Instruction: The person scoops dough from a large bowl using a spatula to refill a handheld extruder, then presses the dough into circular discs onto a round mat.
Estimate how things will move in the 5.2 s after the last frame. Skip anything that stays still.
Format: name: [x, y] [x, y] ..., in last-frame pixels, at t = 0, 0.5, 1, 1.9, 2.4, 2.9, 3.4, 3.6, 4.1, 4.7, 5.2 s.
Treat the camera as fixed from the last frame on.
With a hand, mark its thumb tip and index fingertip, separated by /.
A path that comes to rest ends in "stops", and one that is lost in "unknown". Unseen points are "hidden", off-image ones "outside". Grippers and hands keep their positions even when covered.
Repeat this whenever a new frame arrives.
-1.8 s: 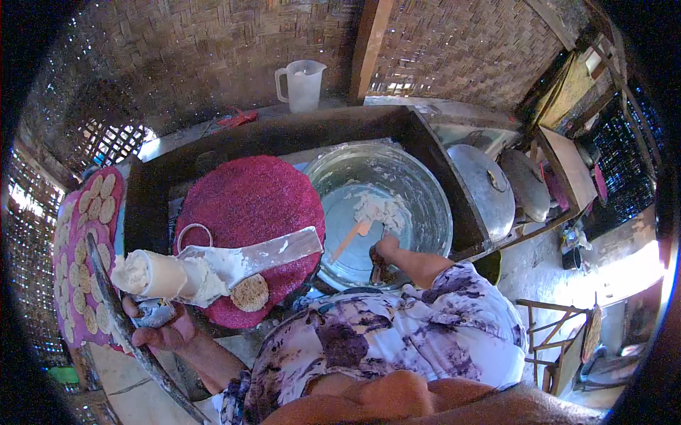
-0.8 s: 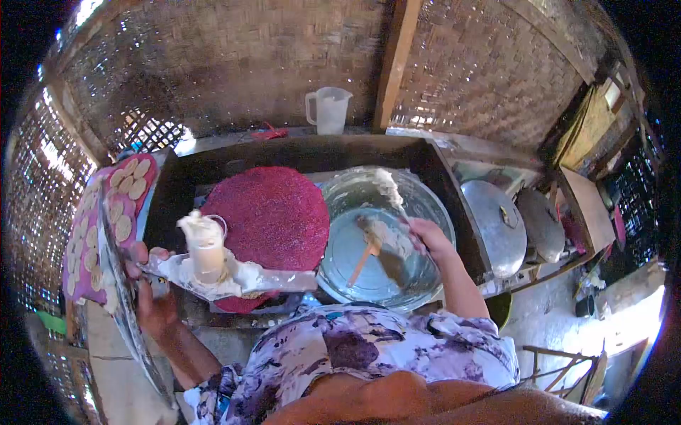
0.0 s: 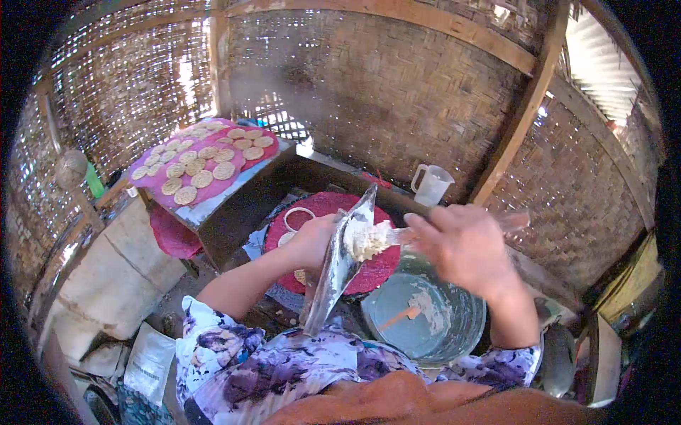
metal extruder barrel with handles: [340, 256] [316, 243] [330, 251] [324, 242] [330, 241] [363, 222] [360, 205] [384, 235] [375, 224] [346, 211] [317, 198]
extruder plunger with white piston: [310, 292] [325, 272] [309, 283] [328, 271] [331, 274] [383, 250] [378, 255] [398, 256] [381, 264] [369, 263] [326, 277]
long narrow dough spatula: [415, 234] [407, 225] [381, 245] [407, 231] [406, 244] [389, 213] [396, 261] [425, 220] [430, 229] [417, 234] [381, 255]
left hand: [350, 259]/[357, 232] [328, 241]/[332, 218] [337, 253]/[337, 235] [331, 244]/[334, 227] [340, 246]/[344, 226] [361, 190]/[380, 194] [359, 188]/[375, 190] [390, 229]/[393, 209] [381, 208]/[391, 201] [382, 219]/[381, 191] [300, 219]/[314, 222]
right hand: [430, 245]/[421, 221] [439, 238]/[438, 219] [400, 258]/[395, 239] [429, 238]/[428, 227] [384, 252]/[375, 237] [406, 245]/[407, 236] [416, 270]/[423, 263] [433, 235]/[440, 231] [440, 248]/[445, 243] [429, 253]/[432, 246] [390, 264]/[392, 252]

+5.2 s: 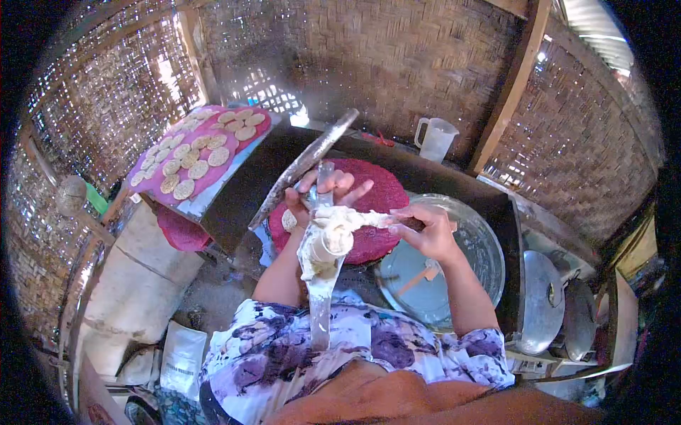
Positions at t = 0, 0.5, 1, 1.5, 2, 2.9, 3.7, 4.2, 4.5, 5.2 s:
metal extruder barrel with handles: [303, 170] [259, 167] [359, 208] [241, 177] [257, 185] [277, 176] [272, 167] [299, 181] [287, 177] [299, 177]
extruder plunger with white piston: [325, 253] [349, 196] [390, 158] [321, 188] [324, 195] [272, 165] [289, 145] [313, 163] [299, 160] [306, 166]
long narrow dough spatula: [383, 221] [393, 233] [402, 221] [443, 258] hidden hidden hidden hidden hidden hidden
left hand: [288, 195]/[304, 195] [292, 171]/[289, 164] [363, 183]/[360, 174] [274, 166]/[275, 154] [267, 186]/[265, 142] [288, 186]/[282, 164] [241, 121]/[261, 97] [255, 134]/[273, 132] [244, 127]/[262, 128] [260, 132]/[274, 141]
right hand: [394, 230]/[395, 216] [414, 252]/[414, 243] [417, 242]/[416, 236] [438, 241]/[446, 233] [348, 186]/[317, 180] [276, 203]/[265, 160] [320, 147]/[304, 191] [334, 163]/[335, 194] [318, 163]/[317, 188] [327, 175]/[331, 190]

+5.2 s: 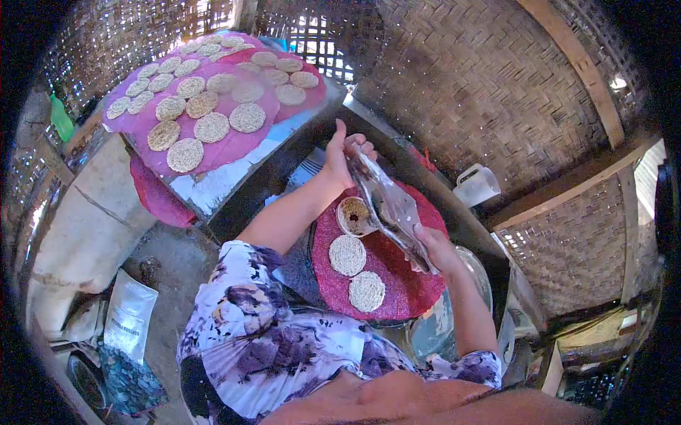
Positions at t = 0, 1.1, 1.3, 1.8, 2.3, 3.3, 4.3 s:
metal extruder barrel with handles: [377, 212] [376, 183] [298, 189] [258, 219] [255, 246] [443, 292] [420, 290]
extruder plunger with white piston: [392, 203] [394, 170] [307, 186] [237, 216] [228, 238] [460, 283] [434, 283]
white plastic ring mold: [356, 216] [356, 216] [356, 216] [357, 217] [411, 273] [399, 287] [399, 287]
left hand: [335, 118]/[355, 144] [383, 188]/[378, 169] [305, 174]/[316, 171] [261, 194]/[273, 187] [259, 215]/[270, 203] [447, 303]/[460, 254] [382, 193]/[410, 208]
right hand: [415, 227]/[406, 240] [416, 212]/[400, 199] [385, 210]/[386, 208] [377, 215]/[381, 217] [430, 271]/[434, 274] [472, 315]/[436, 322] [451, 297]/[444, 316]

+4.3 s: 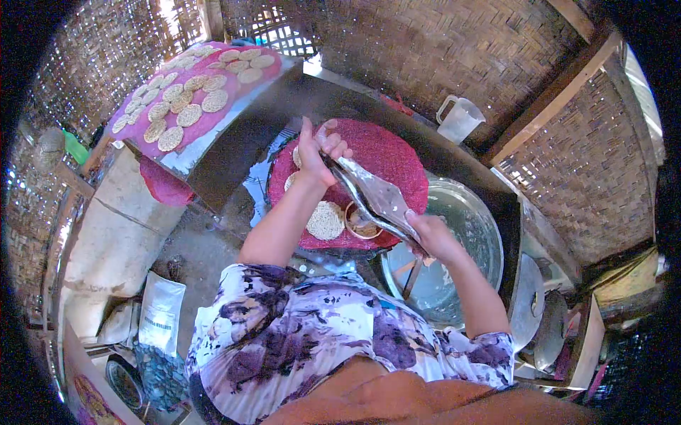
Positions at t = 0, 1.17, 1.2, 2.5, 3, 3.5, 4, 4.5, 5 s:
metal extruder barrel with handles: [366, 206] [387, 194] [386, 195] [443, 227] [422, 216] [413, 182] [308, 159] [312, 171] [311, 170]
extruder plunger with white piston: [381, 197] [398, 186] [397, 187] [511, 242] [527, 243] [485, 205] [382, 227] [376, 242] [378, 244]
left hand: [304, 118]/[333, 124] [382, 173]/[389, 179] [380, 177]/[387, 182] [429, 235]/[436, 217] [429, 221]/[439, 202] [444, 177]/[459, 148] [333, 195]/[329, 182] [331, 208]/[329, 192] [332, 205]/[329, 192]
right hand: [408, 213]/[410, 241] [430, 215]/[426, 229] [429, 215]/[426, 230] [500, 241]/[524, 215] [565, 264]/[575, 267] [504, 228]/[507, 225] [432, 258]/[437, 251] [414, 263]/[421, 254] [394, 272]/[399, 263]

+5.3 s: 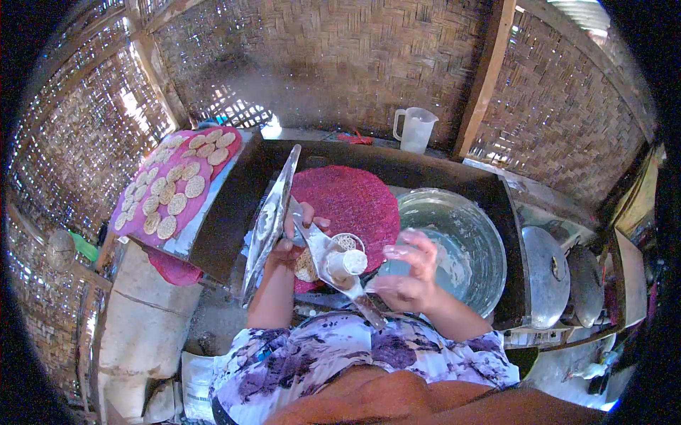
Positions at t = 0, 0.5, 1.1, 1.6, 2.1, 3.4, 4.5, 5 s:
metal extruder barrel with handles: [268, 225] [261, 206] [282, 138] [251, 136] [186, 193] [169, 216] [174, 220] [150, 244]
extruder plunger with white piston: [343, 266] [345, 243] [317, 93] [322, 92] [277, 180] [239, 240] [251, 244] [236, 257]
long narrow dough spatula: [431, 280] [431, 280] [431, 280] [431, 280] [437, 260] [413, 298] [467, 255] [461, 209]
left hand: [293, 249]/[290, 238] [299, 232]/[290, 211] [272, 100]/[280, 84] [294, 102]/[275, 82] [200, 166]/[226, 134] [184, 232]/[187, 218] [191, 228]/[196, 216] [169, 241]/[174, 223]
right hand: [373, 291]/[375, 284] [518, 302]/[515, 308] [497, 311]/[490, 306] [512, 305]/[509, 306] [415, 287]/[422, 278] [425, 294]/[428, 295] [457, 285]/[460, 284] [463, 249]/[462, 253]

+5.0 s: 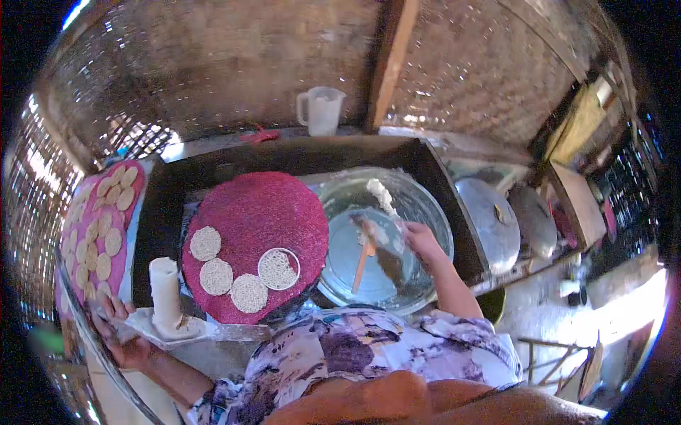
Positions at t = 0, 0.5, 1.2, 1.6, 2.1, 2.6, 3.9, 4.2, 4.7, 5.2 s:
metal extruder barrel with handles: [94, 345] [228, 286] [225, 296] [220, 284] [228, 267] [256, 250] [269, 230] [258, 224] [238, 228] [172, 250]
extruder plunger with white piston: [172, 323] [233, 341] [236, 342] [229, 337] [235, 320] [299, 275] [307, 276] [299, 272] [301, 273] [248, 306]
long narrow dough spatula: [394, 215] [294, 279] [266, 344] [300, 312] [309, 318] [262, 237] [346, 211] [347, 247] [332, 230] [329, 248]
left hand: [107, 335]/[102, 311] [241, 285]/[228, 253] [224, 291]/[216, 275] [219, 286]/[204, 266] [230, 270]/[219, 252] [270, 251]/[259, 217] [286, 228]/[289, 205] [276, 223]/[276, 202] [257, 232]/[258, 203] [187, 278]/[194, 262]
right hand: [401, 230]/[401, 233] [327, 277]/[314, 275] [310, 302]/[282, 307] [344, 273]/[334, 256] [293, 304]/[263, 303] [313, 252]/[309, 242] [369, 221]/[374, 210] [371, 243]/[372, 234] [348, 234]/[349, 222] [352, 253]/[349, 241]

